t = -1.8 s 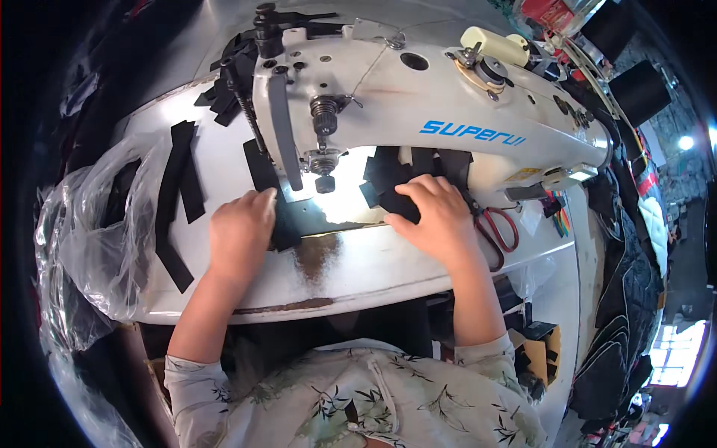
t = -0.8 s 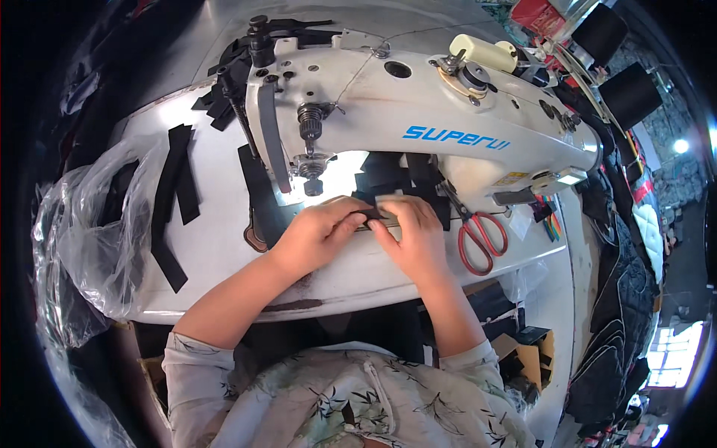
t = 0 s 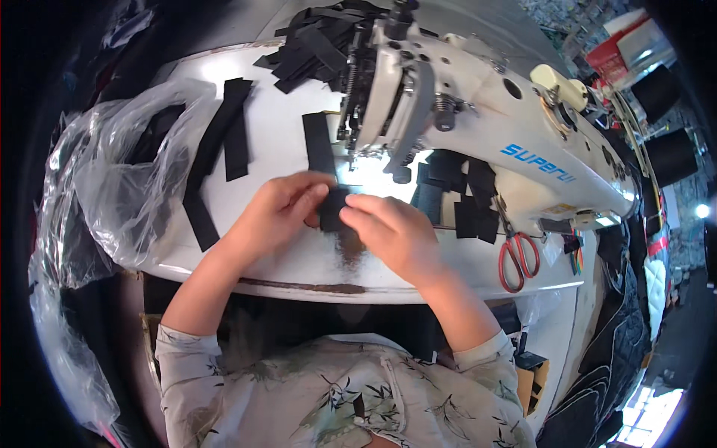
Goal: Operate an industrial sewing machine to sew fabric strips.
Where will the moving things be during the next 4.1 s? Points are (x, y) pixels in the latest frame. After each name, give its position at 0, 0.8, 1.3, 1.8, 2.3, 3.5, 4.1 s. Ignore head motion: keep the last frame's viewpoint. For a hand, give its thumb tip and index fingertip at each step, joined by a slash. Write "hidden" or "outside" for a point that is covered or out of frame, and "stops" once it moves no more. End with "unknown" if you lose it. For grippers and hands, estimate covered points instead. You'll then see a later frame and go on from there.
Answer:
black webbing strip: (322, 166) (323, 170) (323, 170) (334, 164) (342, 169) (343, 166) (343, 159)
small black fabric patch: (334, 206) (326, 196) (328, 198) (335, 191) (342, 187) (349, 188) hidden
left hand: (323, 192)/(324, 183) (313, 203)/(320, 178) (311, 202)/(318, 183) (318, 192)/(325, 172) (326, 179)/(335, 161) (330, 201)/(334, 189) (333, 190)/(329, 182)
right hand: (361, 228)/(347, 215) (354, 224)/(336, 207) (356, 226)/(334, 207) (360, 222)/(343, 199) (362, 213)/(349, 190) (359, 216)/(368, 202) (356, 199)/(362, 194)

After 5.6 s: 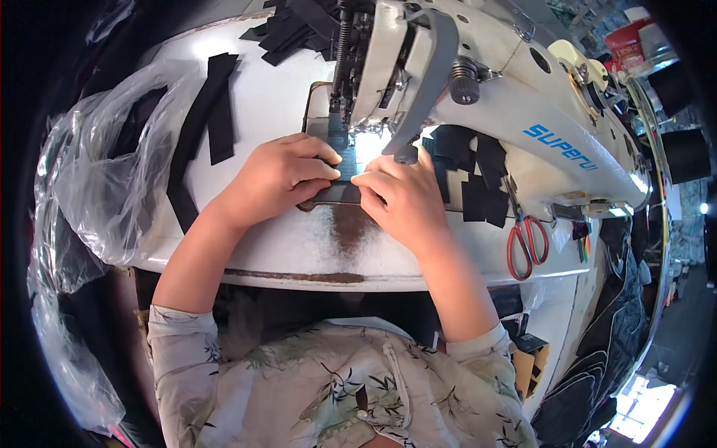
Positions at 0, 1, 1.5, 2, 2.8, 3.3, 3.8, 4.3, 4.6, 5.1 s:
black webbing strip: (341, 146) (342, 128) (341, 131) (319, 95) (272, 134) (264, 127) (347, 212) (346, 208) (347, 203) (341, 188)
left hand: (320, 185)/(328, 177) (317, 168)/(328, 151) (310, 157)/(332, 143) (318, 158)/(335, 143) (313, 170)/(336, 156) (310, 152)/(328, 142) (330, 188)/(339, 171) (331, 187)/(339, 171) (328, 184)/(341, 168) (323, 165)/(336, 146)
right hand: (364, 187)/(359, 183) (364, 178)/(359, 156) (366, 182)/(364, 159) (365, 180)/(363, 157) (367, 178)/(362, 156) (366, 178)/(362, 158) (369, 179)/(365, 164) stops

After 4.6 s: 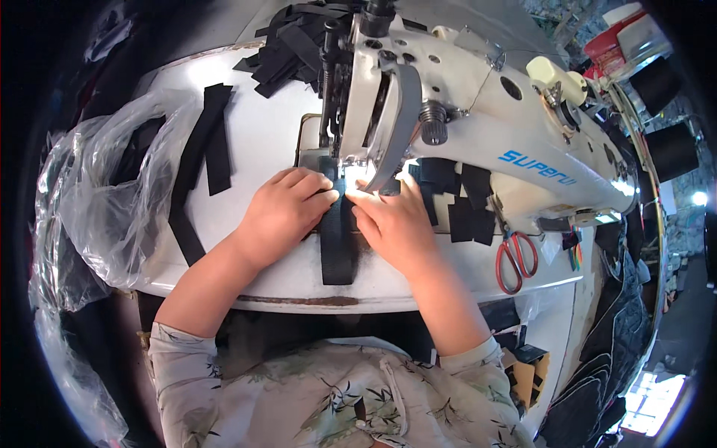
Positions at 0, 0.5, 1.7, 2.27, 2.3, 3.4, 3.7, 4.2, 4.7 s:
black webbing strip: (338, 230) (332, 215) (321, 158) (327, 155) (327, 157) hidden hidden hidden hidden
black webbing strip: hidden hidden hidden hidden hidden (200, 128) (234, 136) (307, 185) (305, 174)
small black fabric patch: hidden hidden hidden hidden hidden hidden hidden (432, 170) (408, 200)
left hand: (319, 212)/(331, 196) (314, 194)/(326, 176) (318, 194)/(323, 174) (315, 167)/(313, 144) (317, 167)/(314, 145) (202, 147)/(189, 137) (219, 138)/(223, 130) (295, 204)/(307, 182) (401, 222)/(422, 167)
right hand: (359, 213)/(352, 196) (359, 212)/(352, 196) (377, 190)/(401, 155) (377, 184)/(400, 151) (378, 184)/(401, 151) (372, 191)/(403, 149) (375, 192)/(402, 157) (451, 192)/(455, 165) (418, 193)/(419, 180)

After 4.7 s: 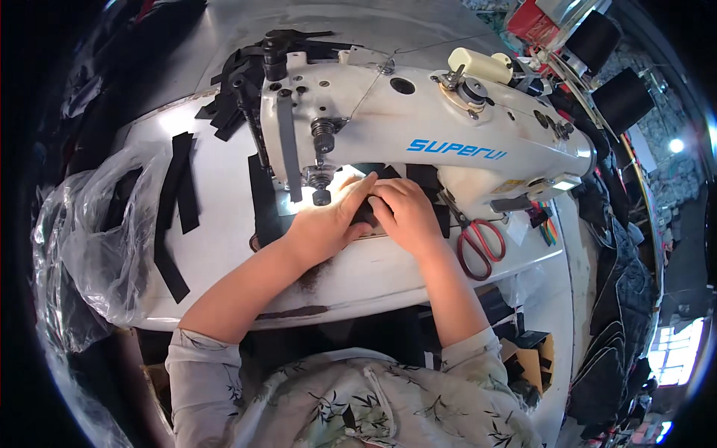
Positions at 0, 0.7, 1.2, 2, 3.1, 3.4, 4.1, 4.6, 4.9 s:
black webbing strip: (264, 204) (264, 204) (264, 207) (262, 211) (284, 195) (289, 200) (283, 202) (286, 203) (281, 191)
small black fabric patch: (365, 209) (314, 221) (279, 230) (282, 234) (294, 217) (299, 220) (296, 218) (300, 212) hidden
small black fabric patch: (391, 176) (413, 192) (389, 192) (389, 192) (389, 192) (389, 192) (389, 192) hidden hidden
left hand: (364, 231)/(372, 176) (328, 232)/(331, 219) (281, 256)/(272, 212) (279, 258)/(273, 218) (285, 234)/(286, 211) (286, 230)/(288, 209) (282, 232)/(288, 211) (291, 227)/(288, 209) (288, 218)/(284, 212)
right hand: (373, 202)/(372, 189) (426, 183)/(425, 177) (295, 229)/(287, 215) (307, 244)/(292, 232) (318, 231)/(303, 212) (319, 230)/(306, 213) (313, 238)/(308, 224) (314, 235)/(323, 219) (310, 225)/(312, 211)

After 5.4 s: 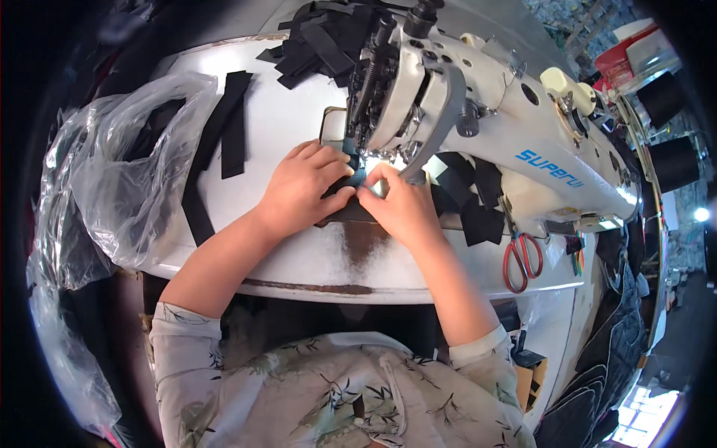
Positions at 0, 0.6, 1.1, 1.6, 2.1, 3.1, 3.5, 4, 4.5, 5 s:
black webbing strip: (353, 159) (351, 163) (354, 161) (350, 157) (353, 156) (293, 152) (289, 148) (350, 227) (347, 213) (350, 205)
left hand: (347, 192)/(345, 176) (332, 195)/(337, 188) (332, 197)/(343, 190) (326, 188)/(344, 176) (329, 175)/(343, 158) (328, 188)/(347, 176) (328, 174)/(349, 158) (340, 203)/(351, 183) (332, 197)/(342, 174) (340, 194)/(348, 163)
right hand: (363, 193)/(374, 183) (364, 194)/(365, 182) (368, 206)/(367, 196) (371, 201)/(366, 181) (372, 201)/(370, 178) (375, 197)/(370, 180) (378, 197)/(371, 181) (377, 199)/(372, 182) stops

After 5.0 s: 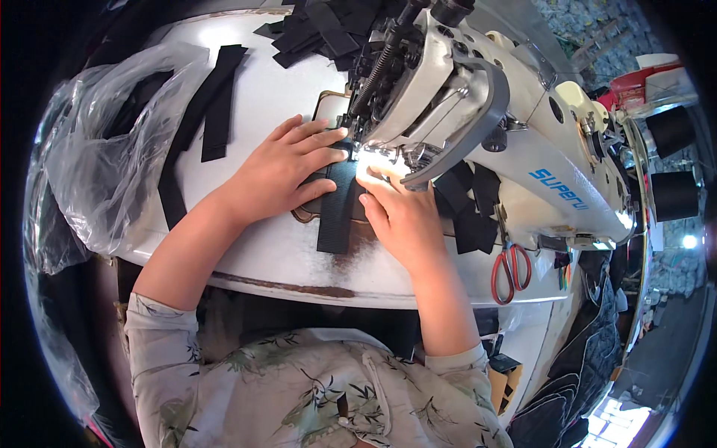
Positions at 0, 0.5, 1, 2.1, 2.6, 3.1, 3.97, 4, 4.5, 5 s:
black webbing strip: (337, 199) (342, 160) (334, 140) (328, 135) (319, 143) (316, 125) (335, 109) (335, 109) (330, 112) (328, 106)
red-handled scissors: (507, 252) (507, 252) (507, 252) (507, 252) (507, 252) (518, 249) (339, 207) (335, 197) (337, 187) (328, 191)
left hand: (327, 186)/(339, 154) (328, 201)/(342, 179) (320, 171)/(336, 160) (334, 152)/(324, 123) (316, 136)/(312, 127) (299, 130)/(290, 126) (311, 132)/(313, 118) (312, 134)/(315, 119) (305, 128)/(307, 116) (305, 124)/(307, 119)
right hand: (368, 200)/(363, 181) (358, 208)/(365, 178) (408, 168)/(423, 139) (430, 165)/(444, 143) (420, 208)/(424, 189) (483, 249)/(492, 238) (367, 197)/(330, 216) (364, 183)/(324, 202) (348, 165)/(324, 189) (357, 166)/(310, 194)

